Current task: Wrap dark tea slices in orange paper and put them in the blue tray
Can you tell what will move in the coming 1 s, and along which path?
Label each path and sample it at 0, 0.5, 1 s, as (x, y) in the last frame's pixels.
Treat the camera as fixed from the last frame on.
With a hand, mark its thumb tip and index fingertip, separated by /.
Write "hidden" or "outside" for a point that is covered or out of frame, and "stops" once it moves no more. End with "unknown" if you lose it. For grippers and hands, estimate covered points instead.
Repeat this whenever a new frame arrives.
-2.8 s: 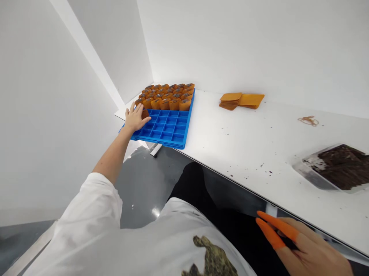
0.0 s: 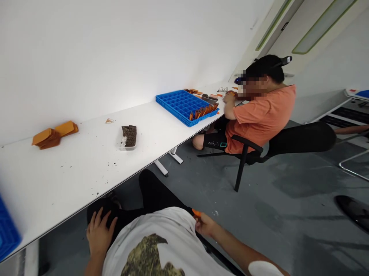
black smartphone: hidden (208, 202) (132, 203)
left hand: (112, 218)/(110, 213) (129, 216)/(128, 208) (134, 207)/(136, 192)
right hand: (188, 204)/(185, 206) (217, 206)/(216, 202) (146, 208)/(146, 201)

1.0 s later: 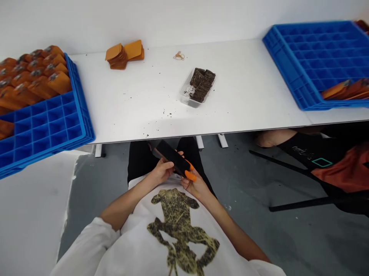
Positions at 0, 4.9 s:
left hand: (175, 164)/(178, 150) (171, 131)/(172, 131)
right hand: (183, 171)/(184, 164) (191, 140)/(194, 138)

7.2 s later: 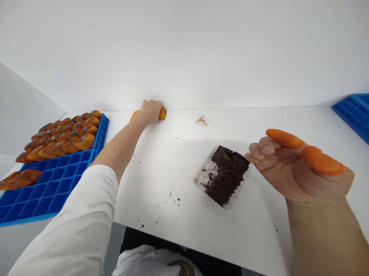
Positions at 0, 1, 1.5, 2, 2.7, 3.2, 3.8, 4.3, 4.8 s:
stack of orange paper wrappers: (159, 113) (163, 116) (171, 118) (176, 122) (177, 145) (169, 165) (168, 166) (166, 168) (166, 170)
clear plastic tub of dark tea slices: (222, 176) (222, 176) (222, 176) (222, 176) (222, 176) (217, 175) (207, 185) (191, 188) (191, 188)
orange paper wrapper: hidden hidden hidden hidden hidden hidden hidden (162, 165) (154, 156)
dark tea slice: hidden hidden hidden hidden hidden hidden hidden (203, 159) (196, 156)
left hand: (156, 121)/(159, 107) (161, 126)/(163, 114) (167, 126)/(168, 116) (171, 132)/(175, 114) (178, 154)/(181, 141) (165, 176)/(173, 163) (164, 175)/(167, 169) (155, 169)/(157, 175) (154, 161)/(149, 165)

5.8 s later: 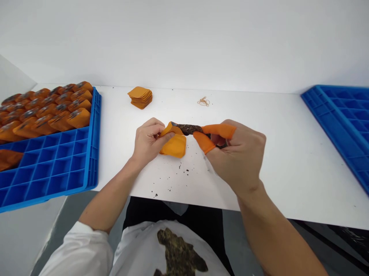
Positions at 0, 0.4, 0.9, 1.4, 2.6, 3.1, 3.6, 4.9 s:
orange paper wrapper: (170, 130) (171, 131) (175, 135) (179, 134) outside (14, 160) hidden (2, 167)
left hand: (172, 133)/(166, 139) (172, 133)/(166, 140) (177, 135)/(175, 139) (177, 137)/(175, 138) outside outside/(4, 162) (21, 170)/outside (170, 149)/(168, 155)

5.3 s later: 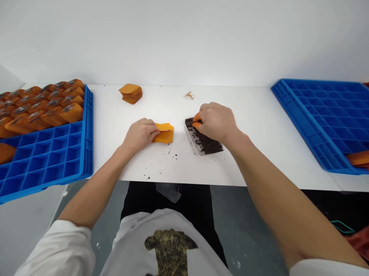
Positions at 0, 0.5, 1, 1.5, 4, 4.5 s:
orange paper wrapper: (163, 128) (165, 137) (166, 137) (171, 140) (21, 150) (17, 152)
dark tea slice: (193, 123) (181, 134) (172, 138) (173, 135) hidden hidden
left hand: (158, 130)/(158, 135) (162, 140)/(155, 145) (165, 142)/(163, 145) (165, 146)/(165, 142) outside outside
right hand: (198, 122)/(195, 125) (191, 133)/(193, 137) (184, 137)/(183, 147) (189, 139)/(181, 144) unknown

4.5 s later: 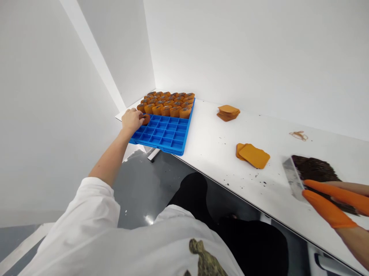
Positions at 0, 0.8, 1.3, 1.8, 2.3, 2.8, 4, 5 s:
stack of orange paper wrappers: (253, 156) (253, 156) (253, 156) (253, 156) (255, 155) (255, 151) (288, 155) (288, 155)
orange paper wrapper: hidden hidden hidden hidden hidden hidden (282, 142) (305, 146)
dark tea slice: hidden hidden hidden hidden (309, 159) hidden (356, 148) (327, 151)
left hand: (144, 118)/(143, 114) (189, 133)/(187, 129) (191, 138)/(193, 134) (216, 143)/(219, 131) (260, 166)/(259, 161) (259, 161)/(259, 157) (282, 139)/(272, 140) (297, 147)/(294, 147)

